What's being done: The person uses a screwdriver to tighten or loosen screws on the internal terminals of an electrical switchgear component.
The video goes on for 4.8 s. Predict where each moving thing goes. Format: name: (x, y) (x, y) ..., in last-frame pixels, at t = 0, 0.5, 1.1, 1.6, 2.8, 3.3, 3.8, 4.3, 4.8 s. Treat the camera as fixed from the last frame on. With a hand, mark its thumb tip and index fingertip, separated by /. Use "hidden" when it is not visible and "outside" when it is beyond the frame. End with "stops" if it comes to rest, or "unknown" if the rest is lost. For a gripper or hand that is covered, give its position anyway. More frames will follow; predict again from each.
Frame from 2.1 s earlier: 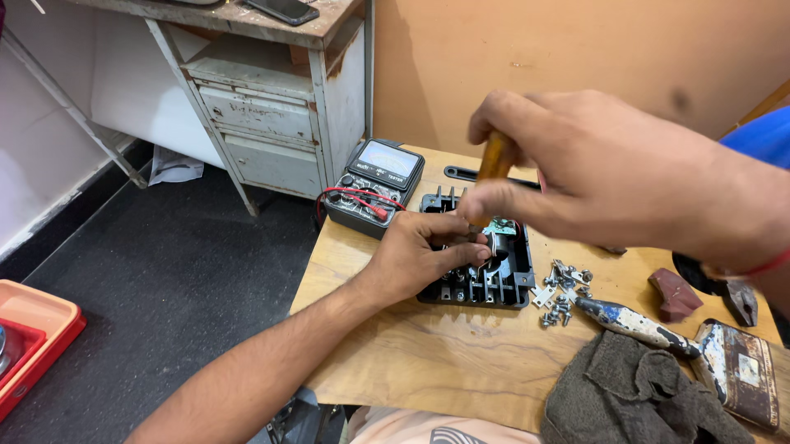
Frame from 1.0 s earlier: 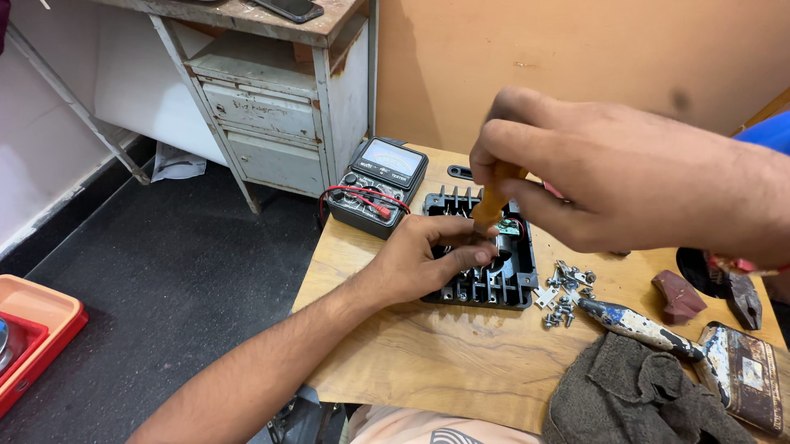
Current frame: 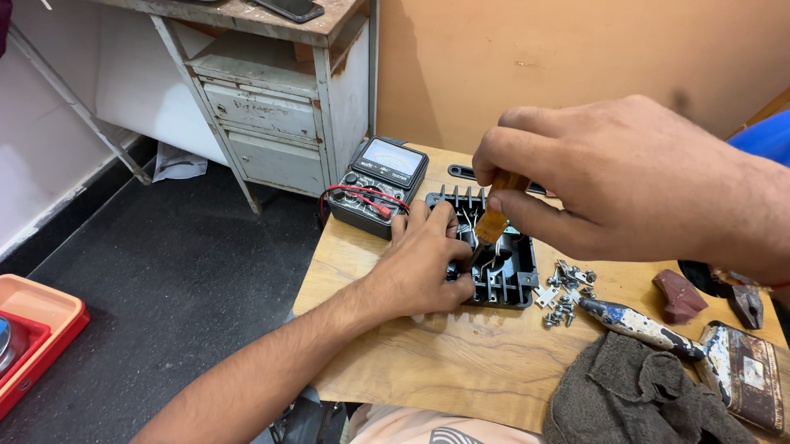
amber-handled screwdriver: (495, 217) (654, 171) (699, 195) (540, 236) (486, 249) (494, 259) (502, 212) (511, 212) (498, 244)
left hand: (466, 291)/(462, 269) (479, 258)/(473, 252) (544, 273)/(544, 257) (455, 317)/(456, 271) (462, 308)/(461, 266) (460, 308)/(462, 277) (467, 292)/(469, 264) (486, 286)/(485, 271) (491, 292)/(483, 275)
right hand: (502, 204)/(493, 168) (701, 138)/(695, 118) (738, 172)/(749, 133) (565, 226)/(562, 192) (477, 219)/(479, 214) (522, 159)/(538, 205) (498, 170)/(513, 173) (514, 227)/(524, 182) (524, 236)/(535, 190)

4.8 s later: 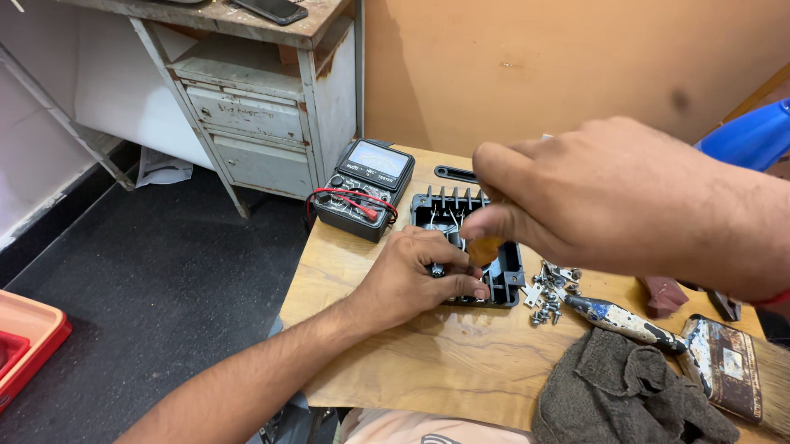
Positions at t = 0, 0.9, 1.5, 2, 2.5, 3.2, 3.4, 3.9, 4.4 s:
amber-handled screwdriver: (484, 244) (492, 243) (486, 237) (514, 218) (500, 211) (495, 234) (499, 212) (509, 214) (541, 254)
left hand: (479, 292)/(470, 275) (480, 283)/(476, 270) (476, 279)/(484, 268) (478, 278)/(484, 271) (477, 282)/(481, 272) (480, 283)/(485, 269) (480, 286)/(475, 274) (484, 292)/(469, 278) (451, 317)/(460, 290)
right hand: (509, 236)/(519, 190) (491, 229)/(491, 203) (507, 239)/(476, 216) (523, 244)/(487, 174) (508, 239)/(495, 180) (523, 226)/(480, 214) (503, 240)/(487, 172) (500, 249)/(496, 192) (588, 263)/(558, 254)

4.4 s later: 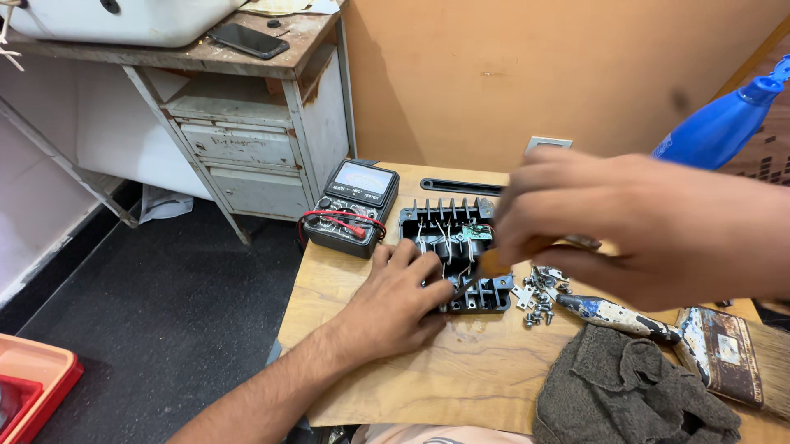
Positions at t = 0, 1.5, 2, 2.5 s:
amber-handled screwdriver: (506, 258) (639, 253) (557, 232) (547, 237)
left hand: (441, 323)/(446, 297) (474, 331)/(464, 264) (464, 323)/(458, 274) (466, 322)/(459, 275)
right hand: (550, 263)/(520, 257) (693, 259)/(729, 220) (574, 231)/(595, 185) (555, 240)/(565, 195)

